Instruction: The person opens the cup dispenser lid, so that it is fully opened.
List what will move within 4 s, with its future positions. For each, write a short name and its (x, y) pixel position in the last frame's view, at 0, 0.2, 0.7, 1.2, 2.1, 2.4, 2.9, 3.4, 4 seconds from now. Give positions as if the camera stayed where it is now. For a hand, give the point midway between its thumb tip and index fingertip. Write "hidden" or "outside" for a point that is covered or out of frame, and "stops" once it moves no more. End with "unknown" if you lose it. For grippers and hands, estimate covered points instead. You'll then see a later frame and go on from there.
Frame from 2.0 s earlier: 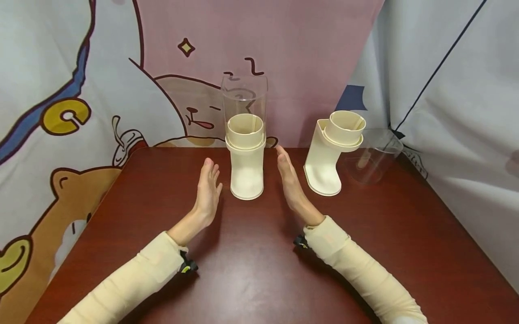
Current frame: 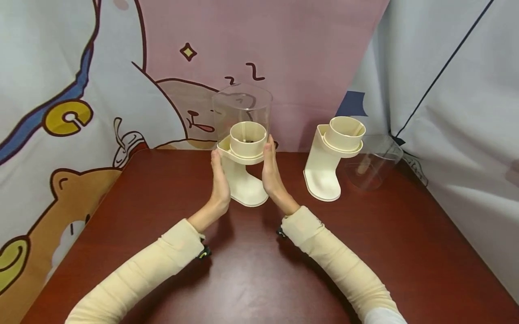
cream cup dispenser stand: (244, 165) (243, 165) (243, 165) (248, 167) (249, 168) (252, 173) (255, 186) (257, 203) (261, 207)
clear plastic dispenser lid: (242, 121) (243, 120) (243, 122) (248, 125) (249, 127) (250, 130) (255, 141) (261, 157) (261, 162)
left hand: (222, 148) (213, 135) (228, 122) (232, 135) (246, 156) (247, 161) (249, 175) (250, 191) (251, 195)
right hand: (276, 139) (280, 142) (276, 149) (272, 147) (263, 117) (267, 122) (272, 135) (278, 151) (281, 155)

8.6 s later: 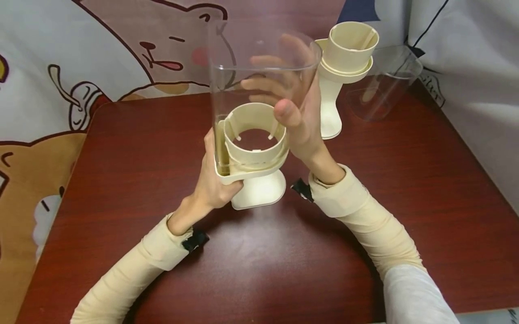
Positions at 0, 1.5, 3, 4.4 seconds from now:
clear plastic dispenser lid: (261, 90) (309, 39) (268, 90) (264, 97)
right hand: (288, 65) (358, 31) (287, 75) (286, 92)

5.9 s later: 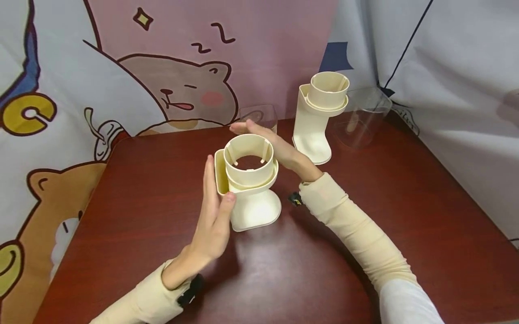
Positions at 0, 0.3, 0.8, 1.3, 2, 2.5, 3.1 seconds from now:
cream cup dispenser stand: (249, 184) (249, 185) (241, 184) (237, 184) (230, 183) (204, 162) (194, 141)
left hand: (224, 172) (223, 168) (210, 158) (202, 145) (205, 142) (182, 122) (174, 101)
right hand: (244, 123) (242, 138) (252, 144) (255, 133) (245, 135) (217, 118) (203, 99)

